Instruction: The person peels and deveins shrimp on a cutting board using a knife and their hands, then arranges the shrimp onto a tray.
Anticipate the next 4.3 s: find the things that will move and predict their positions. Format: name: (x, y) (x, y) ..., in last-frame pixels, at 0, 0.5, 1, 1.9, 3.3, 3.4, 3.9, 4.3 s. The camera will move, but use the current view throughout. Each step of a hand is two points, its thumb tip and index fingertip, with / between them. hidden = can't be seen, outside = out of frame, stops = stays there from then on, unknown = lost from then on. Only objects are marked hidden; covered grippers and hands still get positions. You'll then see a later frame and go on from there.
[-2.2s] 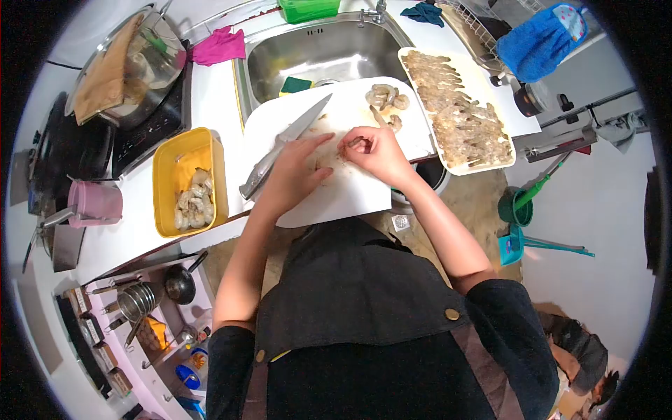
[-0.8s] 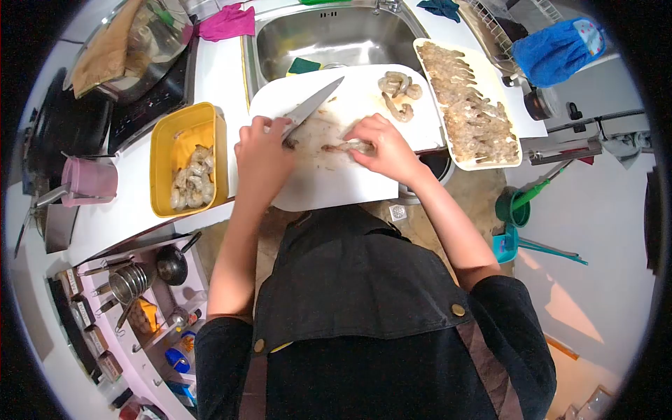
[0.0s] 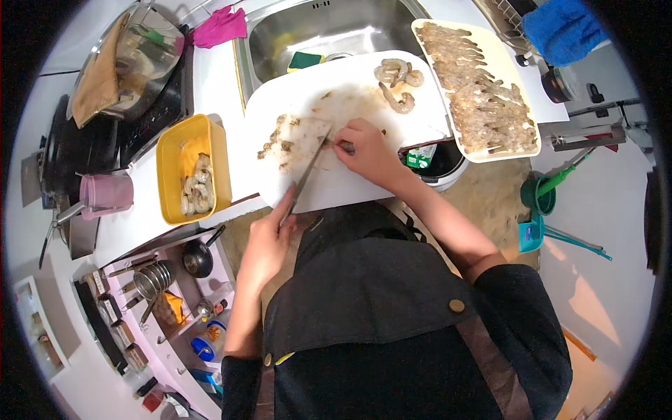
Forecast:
steel chef's knife: (299, 186) (306, 187) (285, 178) (279, 121) stops
raw shrimp: (343, 146) (349, 143) (343, 139) (362, 138) (328, 140) (327, 138) (316, 137) (315, 141)
left hand: (290, 220)/(291, 186) (291, 218)/(293, 181) (284, 212)/(284, 180) (349, 138)/(353, 134) (320, 140)/(322, 138) (318, 140)/(319, 138) (309, 142)/(314, 134) (311, 141)/(311, 137)
right hand: (338, 149)/(340, 146) (348, 147)/(350, 141) (352, 144)/(356, 143) (366, 141)/(366, 136) (333, 146)/(333, 142) (331, 147)/(329, 141) (326, 142)/(326, 140) (320, 144)/(317, 139)

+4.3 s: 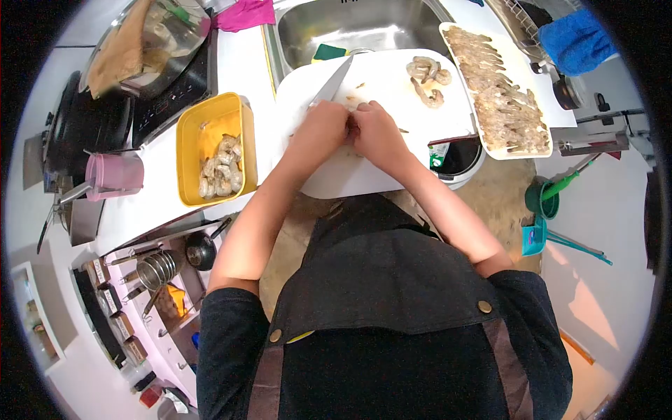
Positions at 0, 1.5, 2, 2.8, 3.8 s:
raw shrimp: (351, 128) (382, 128) (397, 129) (364, 87) (523, 80)
left hand: (347, 127)/(345, 124) (375, 127)/(377, 126) (391, 128)/(384, 132) (360, 101)/(359, 96) (515, 85)/(515, 88)
right hand: (356, 131)/(353, 126) (390, 136)/(389, 130) (404, 141)/(404, 136) (363, 112)/(363, 78) (536, 83)/(530, 78)

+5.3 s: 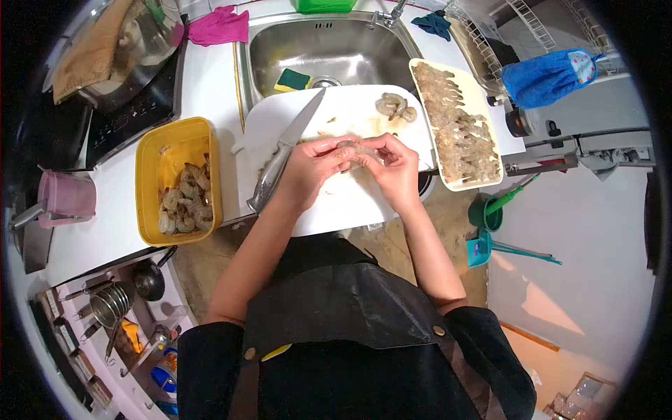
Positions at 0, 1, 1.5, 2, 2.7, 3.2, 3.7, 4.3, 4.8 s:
steel chef's knife: (286, 145) (286, 145) (286, 145) (287, 141) (304, 190) (298, 193) (277, 188) (354, 180) (292, 173)
raw shrimp: (357, 149) (367, 147) (358, 138) (340, 147) (340, 147) (338, 147) (349, 142) (431, 84) hidden
raw shrimp: hidden (378, 168) (378, 168) (378, 168) (378, 168) (378, 168) (378, 168) (368, 166) (361, 165)
left hand: (350, 150)/(355, 143) (349, 133)/(355, 133) (317, 131)/(320, 129) (291, 163)/(288, 141) (305, 215)/(303, 183) (297, 225)/(297, 191) (280, 222)/(275, 189) (345, 204)/(353, 174) (292, 200)/(290, 168)
right hand: (354, 155)/(360, 146) (368, 150)/(368, 140) (360, 145)/(360, 135) (346, 148)/(343, 139) (343, 150)/(347, 144) (343, 151)/(346, 145) (355, 142)/(352, 142) (430, 88)/(427, 81) (352, 162)/(346, 147)

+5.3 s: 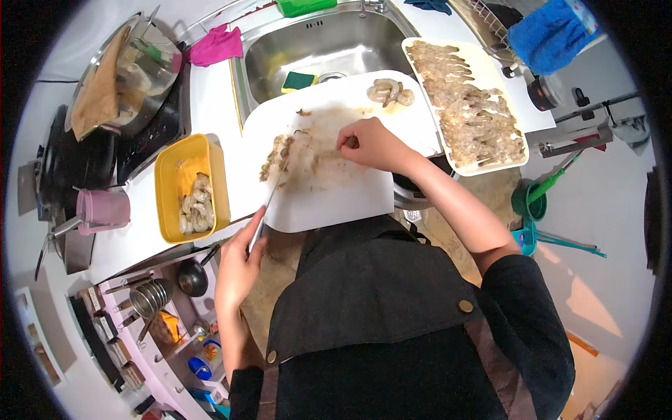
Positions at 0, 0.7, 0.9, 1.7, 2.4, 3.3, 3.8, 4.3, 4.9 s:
steel chef's knife: (271, 197) (302, 174) (296, 180) (295, 187) (288, 120) (280, 124) stops
raw shrimp: (344, 147) (339, 157) (336, 156) (333, 156) (335, 156) (347, 165) (341, 164) (325, 172) (312, 176)
left hand: (261, 241)/(261, 208) (288, 192)/(305, 160) (281, 199)/(298, 168) (285, 203)/(299, 171) (276, 137)/(288, 116) (338, 176)/(342, 168) (329, 171)/(331, 165) (318, 176)/(323, 170) (309, 182)/(309, 176)
right hand: (346, 148)/(343, 147) (341, 160)/(338, 157) (342, 159)/(338, 156) (342, 158)/(336, 156) (353, 151)/(354, 148) (353, 177)/(353, 171) (348, 172)/(347, 165) (332, 182)/(329, 178) (323, 184)/(320, 179)

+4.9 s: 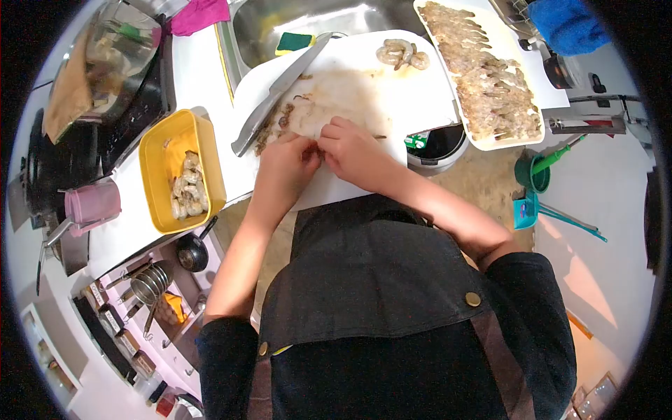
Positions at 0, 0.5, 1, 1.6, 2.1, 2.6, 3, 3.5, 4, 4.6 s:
raw shrimp: (318, 149) (306, 150) (300, 156) (333, 146) (344, 144) (355, 140) (331, 132) (372, 89) (510, 52) hidden
left hand: (313, 155)/(314, 148) (301, 156)/(304, 146) (294, 162)/(293, 154) (324, 147)/(329, 140) (334, 145)/(337, 141) (350, 158)/(353, 136) (326, 147)/(321, 142) (375, 132)/(378, 112) (498, 50)/(501, 49) (298, 91)/(300, 72)
right hand: (329, 156)/(325, 151) (318, 154)/(316, 152) (310, 157)/(306, 154) (344, 152)/(343, 148) (354, 149)/(352, 143) (364, 148)/(366, 142) (345, 139)/(333, 154) (383, 69)/(367, 60) (519, 56)/(519, 53) (429, 58)/(431, 58)

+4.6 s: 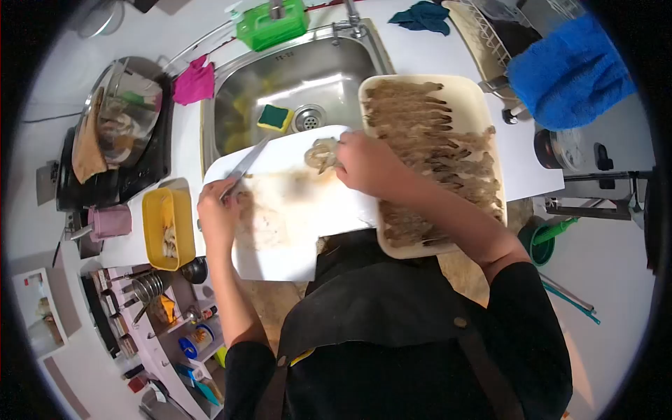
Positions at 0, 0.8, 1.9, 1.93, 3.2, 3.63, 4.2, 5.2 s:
steel chef's knife: (233, 178) (242, 197) (236, 256) (235, 253) (236, 260) (214, 199) (227, 199) (227, 199)
raw shrimp: (330, 161) (290, 199) (271, 222) (271, 222) (266, 220) (255, 225) (285, 228) (269, 228)
left hand: (229, 199)/(232, 181) (211, 238)/(211, 218) (219, 282)/(219, 261) (218, 281)/(218, 260) (223, 285)/(223, 263) (211, 228)/(208, 209) (276, 232)/(281, 227) (257, 227)/(263, 221)
right hand: (344, 165)/(350, 163) (297, 211)/(296, 207) (280, 226)/(272, 223) (279, 226)/(271, 223) (277, 219)/(272, 216) (260, 225)/(252, 221) (292, 233)/(292, 228) (276, 232)/(274, 227)

